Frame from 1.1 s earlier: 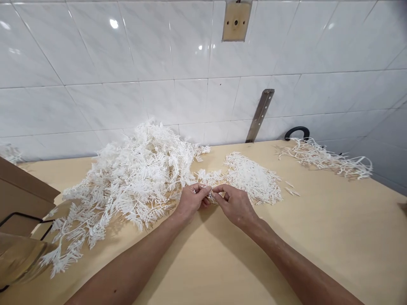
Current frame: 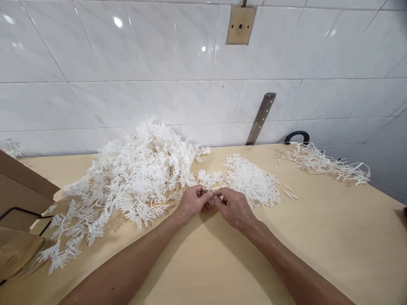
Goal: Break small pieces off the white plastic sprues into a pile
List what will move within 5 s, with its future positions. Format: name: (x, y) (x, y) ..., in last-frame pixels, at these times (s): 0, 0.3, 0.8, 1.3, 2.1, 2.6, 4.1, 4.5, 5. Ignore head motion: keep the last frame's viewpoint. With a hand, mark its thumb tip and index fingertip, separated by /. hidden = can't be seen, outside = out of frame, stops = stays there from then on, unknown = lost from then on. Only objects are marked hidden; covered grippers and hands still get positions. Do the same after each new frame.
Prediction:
left hand: (216, 192)/(211, 199) (216, 192)/(210, 199) (211, 193)/(207, 200) (209, 187)/(205, 196) stops
right hand: (216, 197)/(213, 200) (217, 197)/(215, 200) (216, 197)/(214, 201) (224, 185)/(224, 190) (216, 193)/(212, 190) (214, 195)/(212, 201) (216, 191)/(216, 196) (215, 194)/(214, 194) (214, 195)/(212, 199)

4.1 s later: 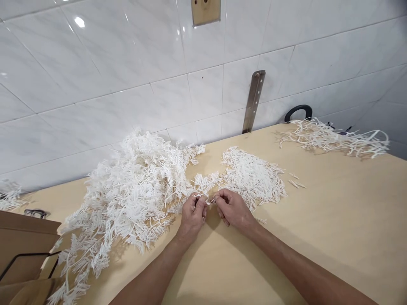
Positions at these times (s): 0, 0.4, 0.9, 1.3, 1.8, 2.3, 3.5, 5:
left hand: (206, 195)/(204, 205) (207, 195)/(205, 205) (209, 197)/(206, 206) (204, 193)/(202, 201) (202, 193)/(206, 194) (203, 206)/(205, 190) (213, 202)/(212, 196) (213, 203)/(206, 210)
right hand: (215, 197)/(216, 202) (213, 203)/(213, 201) (213, 203)/(212, 207) (207, 216)/(205, 221) (267, 170)/(267, 167) (224, 193)/(223, 194) (215, 200)/(216, 205) (217, 200)/(214, 201)

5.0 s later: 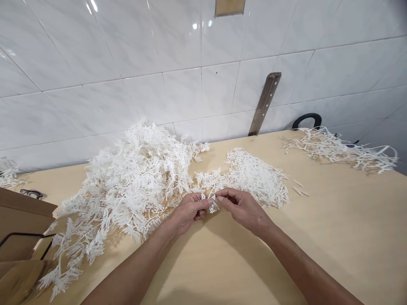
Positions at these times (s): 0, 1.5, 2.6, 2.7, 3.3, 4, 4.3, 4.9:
right hand: (219, 199)/(215, 199) (218, 199)/(222, 208) (251, 182)/(252, 183) (243, 184)/(242, 186) (220, 199)/(216, 201) (220, 202)/(217, 204) (221, 202)/(218, 205) (249, 182)/(253, 185)

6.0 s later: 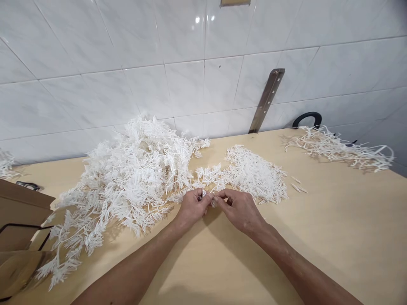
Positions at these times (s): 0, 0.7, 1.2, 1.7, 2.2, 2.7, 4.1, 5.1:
right hand: (218, 198)/(213, 200) (220, 198)/(216, 201) (218, 198)/(214, 202) (218, 199)/(215, 204) (235, 183)/(235, 186) (229, 190)/(224, 190) (218, 198)/(214, 199) (256, 177)/(255, 177)

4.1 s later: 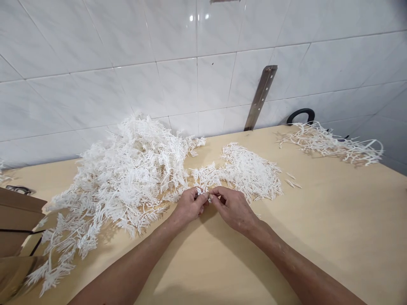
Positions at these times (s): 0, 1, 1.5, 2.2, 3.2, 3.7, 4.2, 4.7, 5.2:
right hand: (213, 196)/(209, 198) (251, 174)/(250, 174) (212, 196)/(208, 195) (213, 197)/(214, 204) (214, 204)/(214, 208) (238, 180)/(241, 181) (212, 198)/(209, 195) (213, 199)/(212, 200) (212, 203)/(213, 208)

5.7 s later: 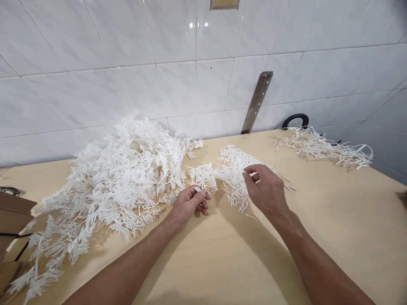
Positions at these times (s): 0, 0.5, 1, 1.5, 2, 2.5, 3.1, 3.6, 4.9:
small white plastic sprue branch: (199, 191) (207, 196) (208, 198) (209, 197) (211, 197) (213, 197) (213, 204) (212, 202) (206, 195)
left hand: (208, 189)/(208, 198) (208, 191)/(209, 195) (211, 194)/(208, 192) (212, 193)/(209, 193) (212, 194)/(206, 203) (214, 197)/(210, 198) (216, 202)/(209, 206) (217, 201)/(206, 205) (213, 195)/(203, 199)
right hand: (245, 175)/(244, 175) (217, 195)/(216, 200) (214, 197)/(215, 200) (213, 193)/(215, 200) (215, 191)/(219, 199) (216, 192)/(219, 197) (215, 196)/(218, 201) (215, 191)/(215, 194) (214, 192)/(217, 197)

